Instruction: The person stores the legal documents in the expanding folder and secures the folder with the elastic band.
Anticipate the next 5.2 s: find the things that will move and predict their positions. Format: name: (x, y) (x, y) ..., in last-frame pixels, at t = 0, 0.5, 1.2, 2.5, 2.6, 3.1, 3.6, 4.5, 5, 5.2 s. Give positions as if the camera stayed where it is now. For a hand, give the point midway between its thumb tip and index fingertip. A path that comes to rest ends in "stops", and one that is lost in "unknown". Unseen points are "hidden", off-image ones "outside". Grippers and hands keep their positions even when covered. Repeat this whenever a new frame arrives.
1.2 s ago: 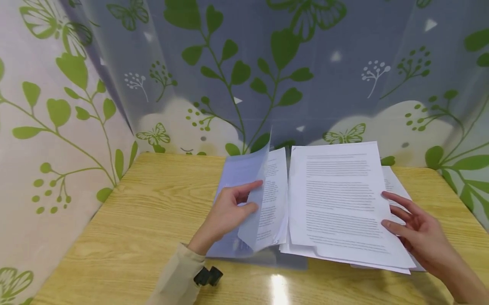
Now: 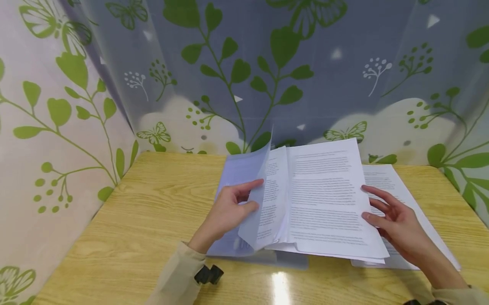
stack of printed documents: (321, 197) (313, 197) (303, 198) (299, 198) (299, 198) (298, 198) (298, 199) (297, 201) (297, 206) (297, 206)
right hand: (355, 198) (349, 194) (338, 190) (323, 188) (322, 188) (319, 188) (316, 189) (315, 192) (321, 196) (319, 196)

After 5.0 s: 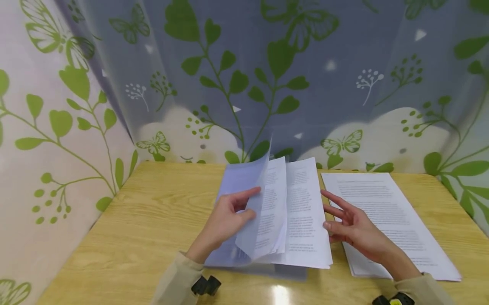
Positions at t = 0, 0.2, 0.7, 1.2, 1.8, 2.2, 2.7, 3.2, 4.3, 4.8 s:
right hand: (319, 203) (318, 204) (313, 202) (309, 202) (303, 202) (301, 202) (298, 202) (299, 203) (291, 205) (287, 207)

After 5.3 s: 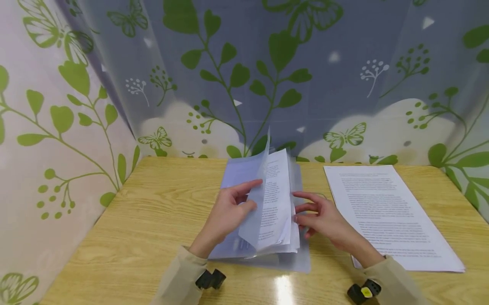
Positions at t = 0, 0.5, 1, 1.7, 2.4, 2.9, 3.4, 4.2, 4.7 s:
stack of printed documents: (383, 214) (383, 214) (383, 214) (383, 214) (385, 215) (381, 216) (375, 216) (379, 208) (381, 205)
right hand: (291, 202) (313, 202) (352, 203) (396, 210) (406, 223) (402, 221) (395, 212) (405, 210) (410, 206)

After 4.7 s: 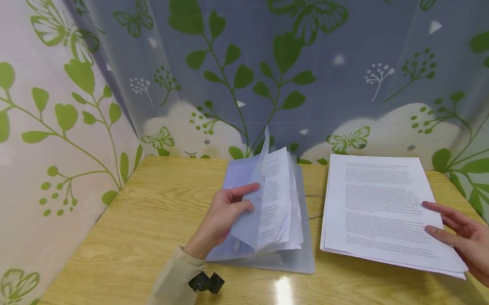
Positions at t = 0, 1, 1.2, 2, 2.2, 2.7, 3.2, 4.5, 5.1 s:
stack of printed documents: (384, 209) (359, 209) (355, 209) (350, 211) (350, 211) (340, 206) (332, 205) (325, 203) (325, 202)
right hand: (414, 211) (390, 208) (386, 208) (381, 210) (380, 209) (371, 204) (367, 198) (360, 196) (360, 196)

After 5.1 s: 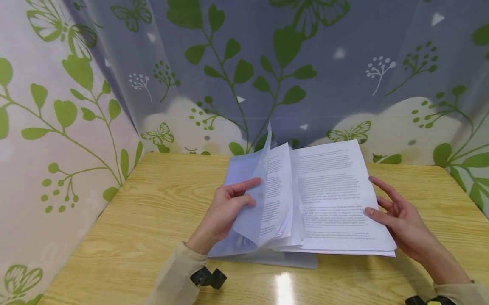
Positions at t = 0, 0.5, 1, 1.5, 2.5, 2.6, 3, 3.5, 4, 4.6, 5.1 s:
stack of printed documents: (325, 197) (318, 198) (314, 198) (312, 199) (311, 200) (311, 201) (311, 202) (310, 204) stops
right hand: (361, 191) (352, 191) (347, 190) (342, 190) (329, 190) (327, 190) (324, 190) (319, 191) (318, 193) stops

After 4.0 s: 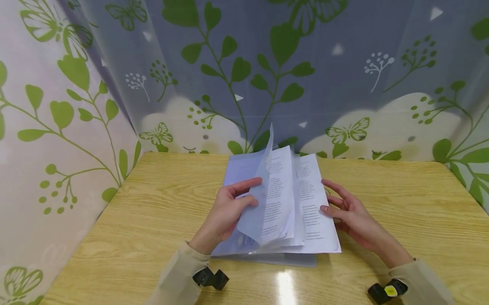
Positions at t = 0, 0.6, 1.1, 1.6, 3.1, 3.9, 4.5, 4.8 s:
stack of printed documents: (309, 204) (309, 204) (309, 204) (309, 204) (305, 204) (300, 203) (298, 206) (300, 211)
right hand: (317, 191) (318, 192) (316, 194) (315, 193) (306, 192) (300, 190) stops

